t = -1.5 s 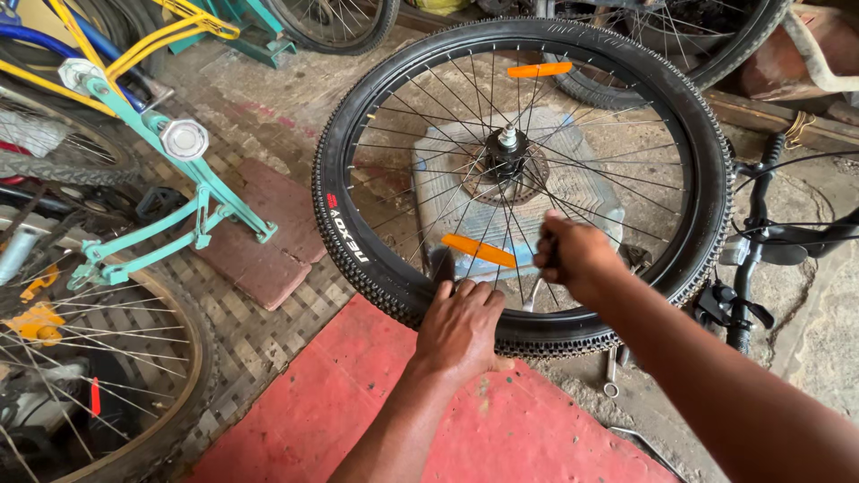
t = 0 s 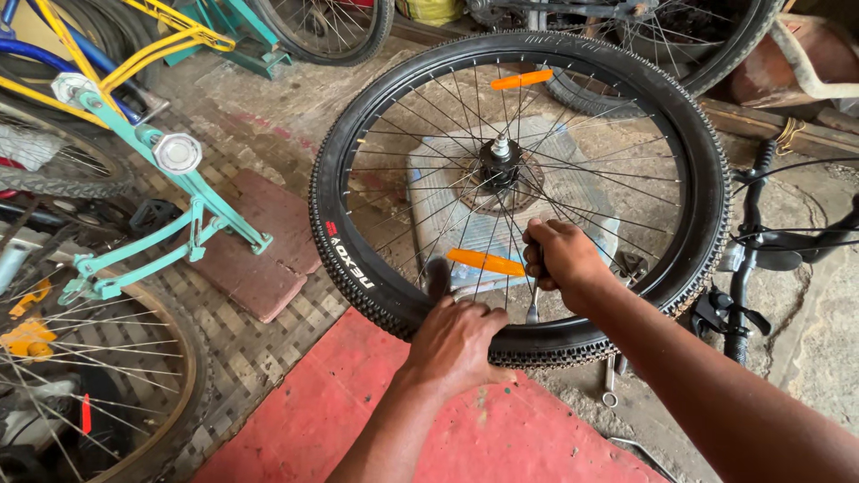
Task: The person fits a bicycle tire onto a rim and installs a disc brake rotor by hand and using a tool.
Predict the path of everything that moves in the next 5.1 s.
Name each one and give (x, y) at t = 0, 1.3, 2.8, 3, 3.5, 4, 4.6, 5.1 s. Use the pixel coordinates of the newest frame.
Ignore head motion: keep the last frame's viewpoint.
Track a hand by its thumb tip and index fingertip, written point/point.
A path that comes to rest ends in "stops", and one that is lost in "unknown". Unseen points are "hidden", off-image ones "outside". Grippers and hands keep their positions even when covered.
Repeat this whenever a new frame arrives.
metal tire lever tool: (536, 290) (519, 272) (510, 291) (509, 292) (503, 291) (488, 310) (574, 290) (652, 272)
left hand: (511, 385)/(503, 317) (519, 381)/(505, 320) (500, 388)/(491, 323) (504, 386)/(489, 316) (501, 387)/(478, 317) (494, 381)/(478, 313) (469, 387)/(460, 307) (452, 341)/(446, 268)
right hand: (534, 222)/(531, 240) (511, 282)/(518, 307) (513, 225)/(511, 244) (510, 226)/(510, 248) (505, 230)/(504, 251) (472, 315)/(488, 331) (512, 352)/(523, 318) (577, 368)/(562, 289)

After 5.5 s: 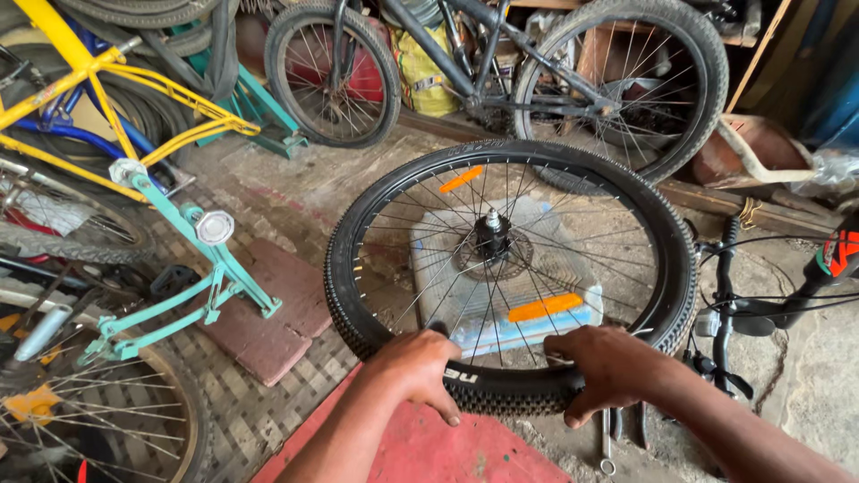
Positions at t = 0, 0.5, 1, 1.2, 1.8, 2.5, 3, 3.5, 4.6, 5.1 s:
bicycle wheel with black Nexo tire and orange reflectors: (507, 266) (508, 264) (486, 265) (491, 261) (490, 259) (492, 264) stops
metal tire lever tool: (636, 331) (629, 356) (639, 323) (689, 413) hidden hidden hidden hidden hidden hidden
left hand: (448, 425)/(442, 374) (453, 403)/(430, 351) (431, 364)/(413, 382) (429, 372)/(419, 366) (386, 324)/(348, 337) (386, 326)/(344, 337) (374, 333)/(369, 338) (378, 325)/(355, 332) (386, 330)/(358, 340) (397, 360)/(383, 353)
right hand: (573, 427)/(552, 367) (567, 440)/(547, 377) (516, 327)/(532, 320) (575, 338)/(597, 344) (487, 396)/(504, 353) (439, 418)/(441, 364) (389, 401)/(399, 348) (420, 359)/(430, 347) (588, 405)/(555, 373) (495, 357)/(490, 326)

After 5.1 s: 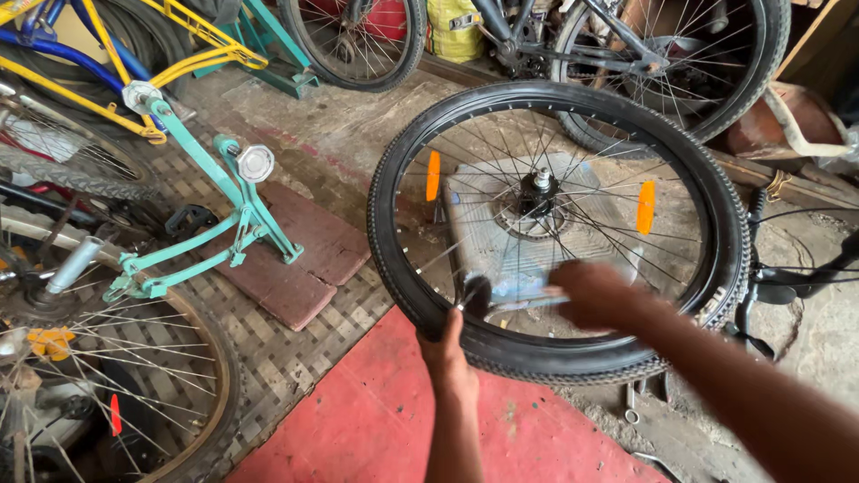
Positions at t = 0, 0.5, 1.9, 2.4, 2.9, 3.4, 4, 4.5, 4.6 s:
bicycle wheel with black Nexo tire and orange reflectors: (553, 223) (558, 223) (562, 222) (570, 223) (570, 220) (573, 223) stops
left hand: (454, 314)/(433, 307) (431, 267)/(397, 288) (450, 312)/(430, 315) (475, 293)/(456, 285) (464, 279)/(451, 280) (434, 272)/(409, 271) (420, 256)/(396, 246) (486, 283)/(471, 288) (493, 284)/(474, 293)
right hand: (556, 313)/(548, 284) (495, 343)/(502, 336) (477, 325)/(487, 299) (474, 364)/(481, 298) (481, 361)/(488, 324) (474, 341)/(483, 314) (490, 327)/(484, 296) (499, 349)/(502, 316) (505, 341)/(505, 322)

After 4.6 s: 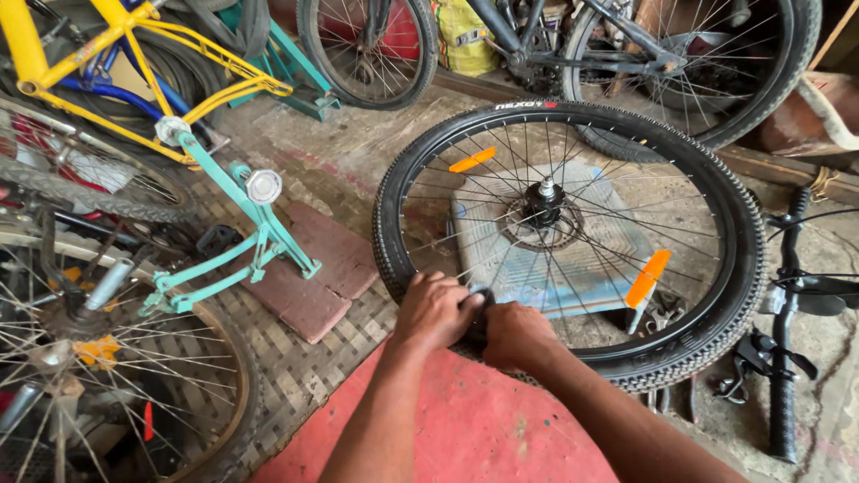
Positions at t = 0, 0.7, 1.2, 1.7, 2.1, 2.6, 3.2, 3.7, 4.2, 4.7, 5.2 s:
left hand: (479, 296)/(463, 305) (433, 291)/(385, 284) (418, 297)/(398, 285) (428, 286)/(384, 290) (422, 296)/(408, 290) (428, 285)/(383, 288) (425, 280)/(383, 299) (432, 299)/(400, 303) (423, 276)/(378, 302) (429, 290)/(389, 290) (403, 280)/(375, 303)
right hand: (494, 353)/(495, 335) (475, 333)/(490, 312) (471, 364)/(470, 327) (481, 336)/(475, 317) (448, 340)/(458, 315) (448, 330)/(449, 306) (460, 360)/(463, 327) (434, 329)/(439, 311) (458, 348)/(461, 323) (438, 337)/(452, 328) (440, 335)/(461, 322)

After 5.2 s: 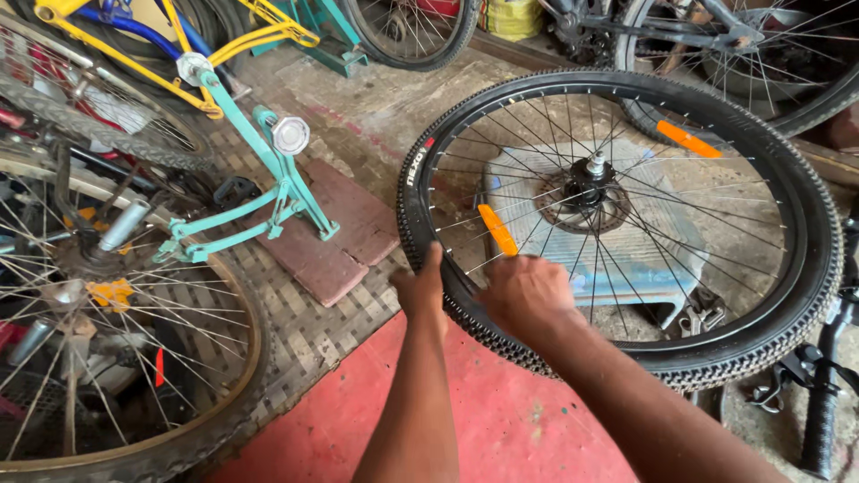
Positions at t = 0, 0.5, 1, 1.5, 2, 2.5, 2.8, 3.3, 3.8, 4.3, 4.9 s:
bicycle wheel with black Nexo tire and orange reflectors: (615, 215) (616, 212) (601, 217) (608, 221) (613, 206) (616, 210) (623, 190) (645, 171) (555, 150) (395, 126) (373, 108)
light blue plastic stool: (591, 227) (591, 227) (591, 227) (597, 234) (609, 229) (610, 224) (620, 206) (734, 266) (637, 251) (511, 174) (454, 181)
left hand: (439, 245)/(404, 268) (445, 256)/(441, 251) (440, 261)/(447, 261) (432, 248)/(435, 257) (443, 232)/(434, 228) (446, 265)/(445, 260) (429, 259)/(437, 259) (449, 177)/(437, 173) (556, 102)/outside (320, 32)/outside (270, 53)/(208, 3)
right hand: (477, 307)/(499, 296) (469, 297)/(476, 271) (713, 235)/(771, 223) (764, 285)/(835, 304) (796, 256)/(802, 274) (806, 252)/(814, 244) (850, 185)/outside outside (770, 2)/outside (556, 196)/(558, 187) (437, 187)/(471, 159)

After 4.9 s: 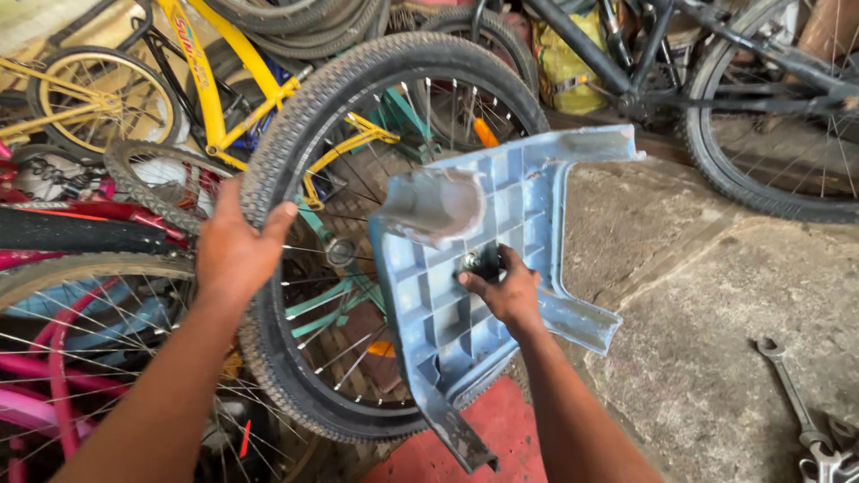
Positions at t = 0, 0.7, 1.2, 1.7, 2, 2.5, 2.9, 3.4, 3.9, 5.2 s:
bicycle wheel with black Nexo tire and orange reflectors: (383, 235) (382, 235) (412, 247) (407, 248) (407, 247) (424, 247) (423, 264) (412, 314) (408, 320) (475, 376)
light blue plastic stool: (483, 275) (491, 277) (541, 335) (561, 353) (551, 333) (654, 316) (691, 340) outside hidden hidden
left hand: (292, 212)/(251, 183) (295, 214)/(255, 188) (310, 207)/(264, 175) (322, 199)/(267, 163) (320, 204)/(266, 168) (336, 193)/(287, 163) (348, 203)/(295, 167) (360, 251)/(297, 204) (368, 248)/(312, 213) (418, 293)/(370, 257)
right hand: (465, 282)/(501, 251) (483, 276)/(498, 260) (605, 273)/(583, 271) (500, 277)/(509, 287) (469, 288)/(482, 298) (674, 264)/(670, 254) (740, 263)/(733, 281) unknown

